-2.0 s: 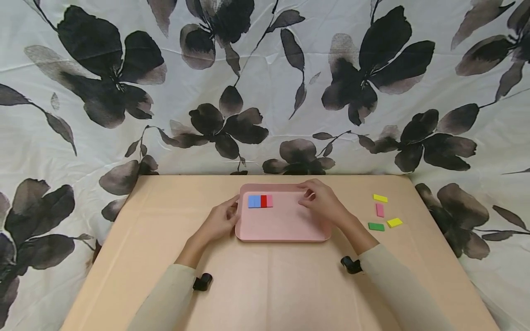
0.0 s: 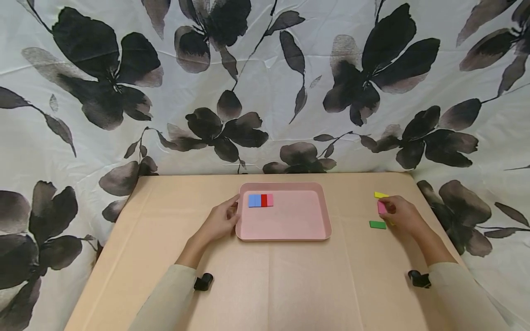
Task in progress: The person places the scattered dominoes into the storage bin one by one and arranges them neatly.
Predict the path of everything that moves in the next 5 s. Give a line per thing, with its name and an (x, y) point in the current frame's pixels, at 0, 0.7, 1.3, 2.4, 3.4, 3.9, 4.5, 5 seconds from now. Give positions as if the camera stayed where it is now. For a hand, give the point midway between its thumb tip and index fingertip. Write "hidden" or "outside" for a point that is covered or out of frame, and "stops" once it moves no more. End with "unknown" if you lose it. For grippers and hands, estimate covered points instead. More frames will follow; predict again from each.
pink domino: (382, 208) (380, 207) (359, 200) (307, 193) (281, 197) stops
right hand: (381, 209) (379, 208) (358, 200) (304, 194) (277, 199) (274, 199) stops

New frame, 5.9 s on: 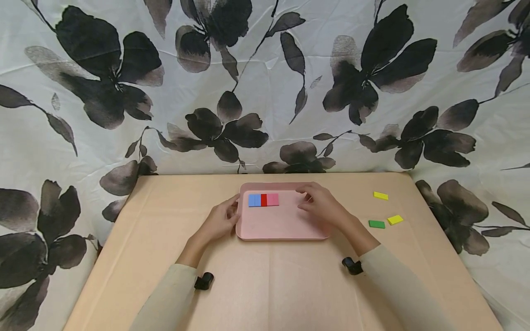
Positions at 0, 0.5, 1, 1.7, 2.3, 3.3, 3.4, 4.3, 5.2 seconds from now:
green domino: (377, 223) (377, 223) (377, 223) (374, 223) (371, 227) (350, 210) (347, 207) (308, 195) (285, 198)
right hand: (297, 200) (334, 201) (365, 209) (372, 223) (366, 229) (348, 213) (345, 211) (304, 196) (282, 201)

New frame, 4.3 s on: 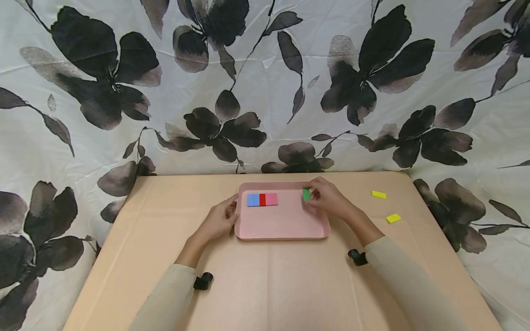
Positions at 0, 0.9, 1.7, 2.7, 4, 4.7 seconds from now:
green domino: (306, 195) (284, 198) stops
right hand: (303, 196) (281, 201) (277, 200) (280, 201) (362, 192) (373, 194)

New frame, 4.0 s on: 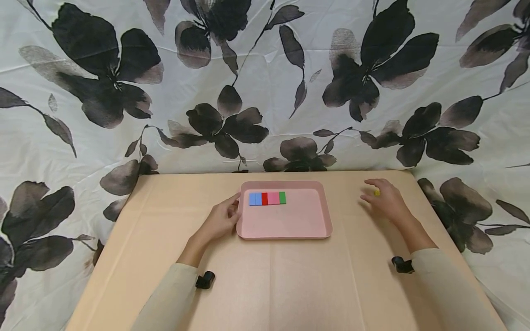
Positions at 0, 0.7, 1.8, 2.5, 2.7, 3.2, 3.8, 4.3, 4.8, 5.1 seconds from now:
yellow domino: (378, 193) (381, 191) (374, 192) (362, 189) (357, 188) (339, 185) (316, 185) (298, 189) (291, 192) (289, 192)
right hand: (364, 190) (376, 192) (372, 193) (361, 190) (355, 189) (338, 187) (313, 188) (294, 191) (289, 196) (286, 195)

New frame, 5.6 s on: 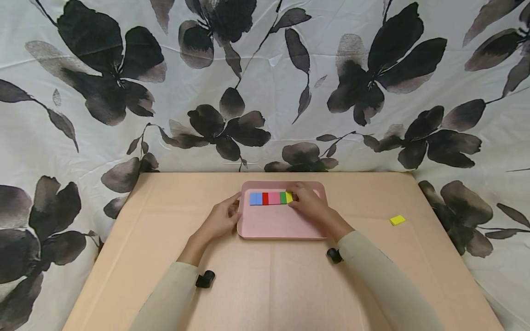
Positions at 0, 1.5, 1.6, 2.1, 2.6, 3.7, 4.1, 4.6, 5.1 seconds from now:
yellow domino: (397, 220) (397, 220) (397, 220) (397, 220) (399, 224) (389, 214) (371, 202) (338, 193) (315, 191)
right hand: (285, 200) (363, 202) (370, 203) (394, 212) (397, 225) (387, 218) (368, 205) (335, 196) (312, 194)

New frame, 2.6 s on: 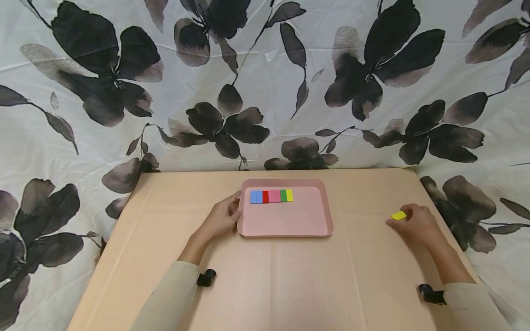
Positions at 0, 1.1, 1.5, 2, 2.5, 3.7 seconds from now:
yellow domino: (398, 215) (388, 206) (370, 195) (337, 187) (315, 186) (295, 196)
right hand: (397, 217) (387, 210) (367, 198) (335, 190) (312, 189) (292, 199)

